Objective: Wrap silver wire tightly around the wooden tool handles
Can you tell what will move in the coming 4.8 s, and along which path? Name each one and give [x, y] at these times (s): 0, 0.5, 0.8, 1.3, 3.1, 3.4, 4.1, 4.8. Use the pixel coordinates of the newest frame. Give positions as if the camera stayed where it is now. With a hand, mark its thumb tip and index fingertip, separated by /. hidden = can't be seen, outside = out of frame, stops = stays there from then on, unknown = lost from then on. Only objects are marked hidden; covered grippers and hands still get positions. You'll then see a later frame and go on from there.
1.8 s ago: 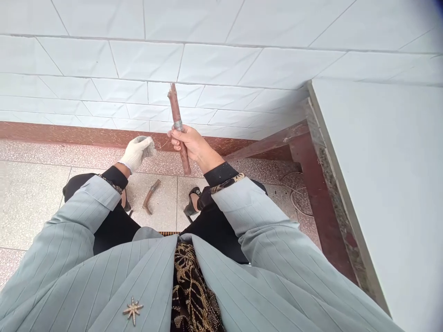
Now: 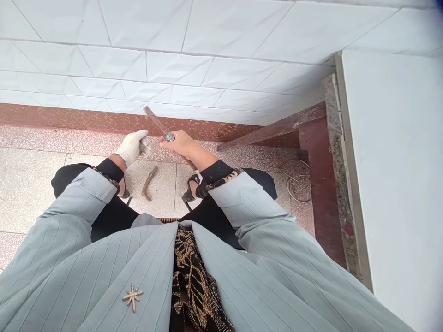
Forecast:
straight wooden handle: [171, 138] [173, 140] [175, 139] [173, 147] [199, 111] [197, 124] [195, 149] [207, 131]
thin silver wire: [156, 137] [158, 138] [162, 136] [158, 139] [166, 115] [171, 124] [177, 148] [182, 136]
left hand: [150, 130]/[144, 141] [149, 130]/[157, 139] [156, 147]/[160, 133] [143, 119]/[151, 133] [142, 120]/[143, 113] [173, 125]/[170, 134] [168, 147]/[167, 151] [178, 147]/[175, 152]
right hand: [158, 145]/[161, 143] [159, 144]/[168, 143] [162, 143]/[171, 142] [160, 152]/[166, 152] [176, 113]/[182, 116] unknown

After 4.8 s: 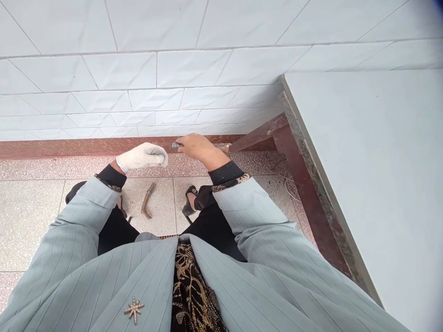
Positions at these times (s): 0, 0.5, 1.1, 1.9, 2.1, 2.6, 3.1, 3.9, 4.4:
straight wooden handle: [192, 147] [187, 118] [178, 140] [190, 108] [184, 115] [173, 134] [161, 142] [183, 130] [183, 130]
thin silver wire: [170, 152] [172, 137] [168, 144] [170, 122] [168, 127] [162, 135] [154, 141] [165, 135] [165, 132]
left hand: [166, 162]/[165, 167] [158, 156]/[159, 159] [162, 149]/[160, 156] [153, 131]/[159, 134] [156, 140]/[157, 139] [162, 135]/[161, 128] [152, 136]/[151, 130] [155, 133]/[152, 131] [152, 139]/[152, 128]
right hand: [180, 150]/[178, 150] [181, 127]/[179, 130] [176, 153]/[167, 151] [184, 107]/[185, 113] [176, 119]/[180, 120] [160, 142]/[164, 138] [151, 150]/[156, 149] [170, 132]/[178, 134] [169, 133]/[178, 135]

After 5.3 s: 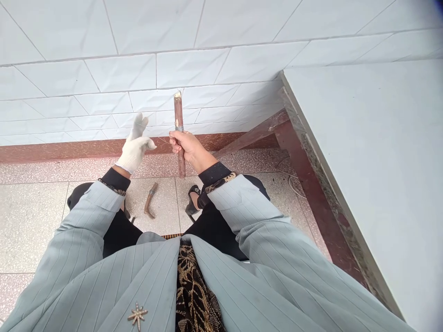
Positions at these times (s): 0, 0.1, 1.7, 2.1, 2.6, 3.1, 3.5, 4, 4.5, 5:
straight wooden handle: [180, 133] [183, 132] [182, 134] [189, 130] [203, 125] [175, 139] [169, 142] [173, 143] [175, 178] [172, 142]
thin silver wire: [162, 132] [162, 132] [157, 138] [165, 137] [160, 139] [160, 146] [158, 142] [164, 150] [166, 167] [166, 151]
left hand: [149, 133]/[145, 111] [149, 140]/[146, 117] [151, 149]/[154, 134] [150, 155]/[150, 159] [137, 153]/[138, 157] [147, 165]/[153, 146] [153, 148]/[154, 137] [156, 160]/[159, 162] [157, 160]/[159, 163] [161, 161]/[161, 163]
right hand: [167, 134]/[173, 138] [170, 131]/[174, 136] [170, 135]/[169, 136] [177, 133]/[178, 131] [186, 120]/[193, 127] [162, 143]/[166, 145] [157, 145]/[162, 147] [170, 146]/[171, 151] [177, 180]/[179, 182] [169, 146]/[170, 151]

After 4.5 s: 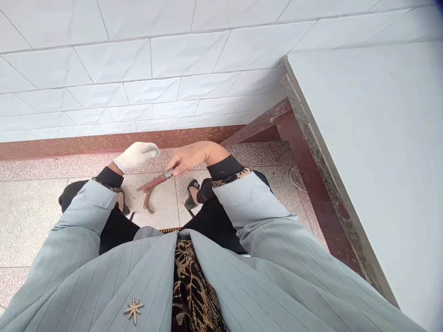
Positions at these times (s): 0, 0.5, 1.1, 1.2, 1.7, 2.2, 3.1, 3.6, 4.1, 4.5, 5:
straight wooden handle: [172, 172] [169, 135] [178, 132] [175, 130] [173, 174] [174, 132] [185, 117] [178, 121] [179, 125] [185, 161] [176, 141]
thin silver wire: [163, 161] [164, 145] [167, 141] [166, 140] [167, 166] [163, 138] [169, 133] [165, 136] [163, 136] [168, 158] [168, 144]
left hand: [154, 154]/[156, 157] [158, 155]/[159, 157] [157, 155]/[160, 159] [159, 155]/[161, 160] [160, 160]/[160, 164] [162, 150]/[162, 154] [158, 142]/[165, 149] [162, 153]/[163, 154] [153, 149]/[153, 152] [156, 156]/[158, 157] [156, 149]/[159, 147]
right hand: [175, 174]/[177, 176] [167, 139]/[168, 144] [172, 137]/[177, 141] [170, 134]/[176, 138] [176, 175]/[179, 177] [166, 134]/[176, 141] [179, 118]/[183, 124] [171, 121]/[173, 125] [172, 121]/[173, 128] [182, 164]/[181, 166] [175, 146]/[166, 146]

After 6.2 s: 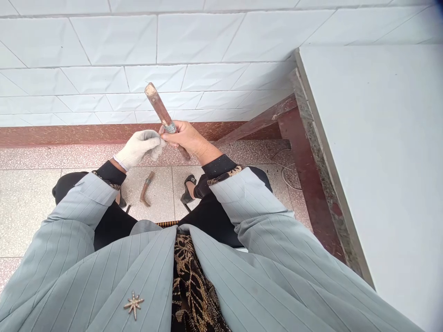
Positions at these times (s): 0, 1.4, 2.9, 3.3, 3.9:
straight wooden handle: [168, 124] hidden [166, 135] [171, 144] [171, 128]
left hand: [165, 140]/[162, 144] [158, 145]/[156, 144] [161, 144]/[157, 145] [161, 150]/[155, 150] [158, 141]/[155, 145]

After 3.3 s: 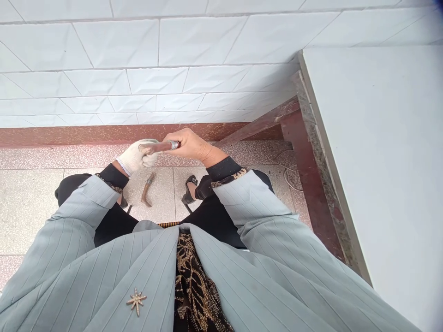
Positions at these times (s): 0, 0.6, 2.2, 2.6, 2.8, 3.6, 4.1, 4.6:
straight wooden handle: [173, 145] [174, 129] [168, 140] [171, 162] [178, 170] [187, 125] [178, 133] [178, 157]
thin silver wire: [163, 145] [164, 139] [164, 143] [164, 161] [168, 164] [173, 132] [170, 139] [170, 155]
left hand: [163, 150]/[158, 151] [161, 142]/[158, 145] [158, 151]/[160, 154] [162, 163]/[155, 165] [159, 159]/[158, 160] [167, 145]/[166, 148] [166, 151]/[167, 154] [165, 155]/[163, 158]
right hand: [162, 153]/[167, 151] [161, 140]/[164, 140] [166, 144]/[169, 145] [173, 166]/[175, 168] [175, 176]/[179, 177] [179, 119]/[182, 133] [177, 135]/[174, 138] [170, 153]/[173, 152]

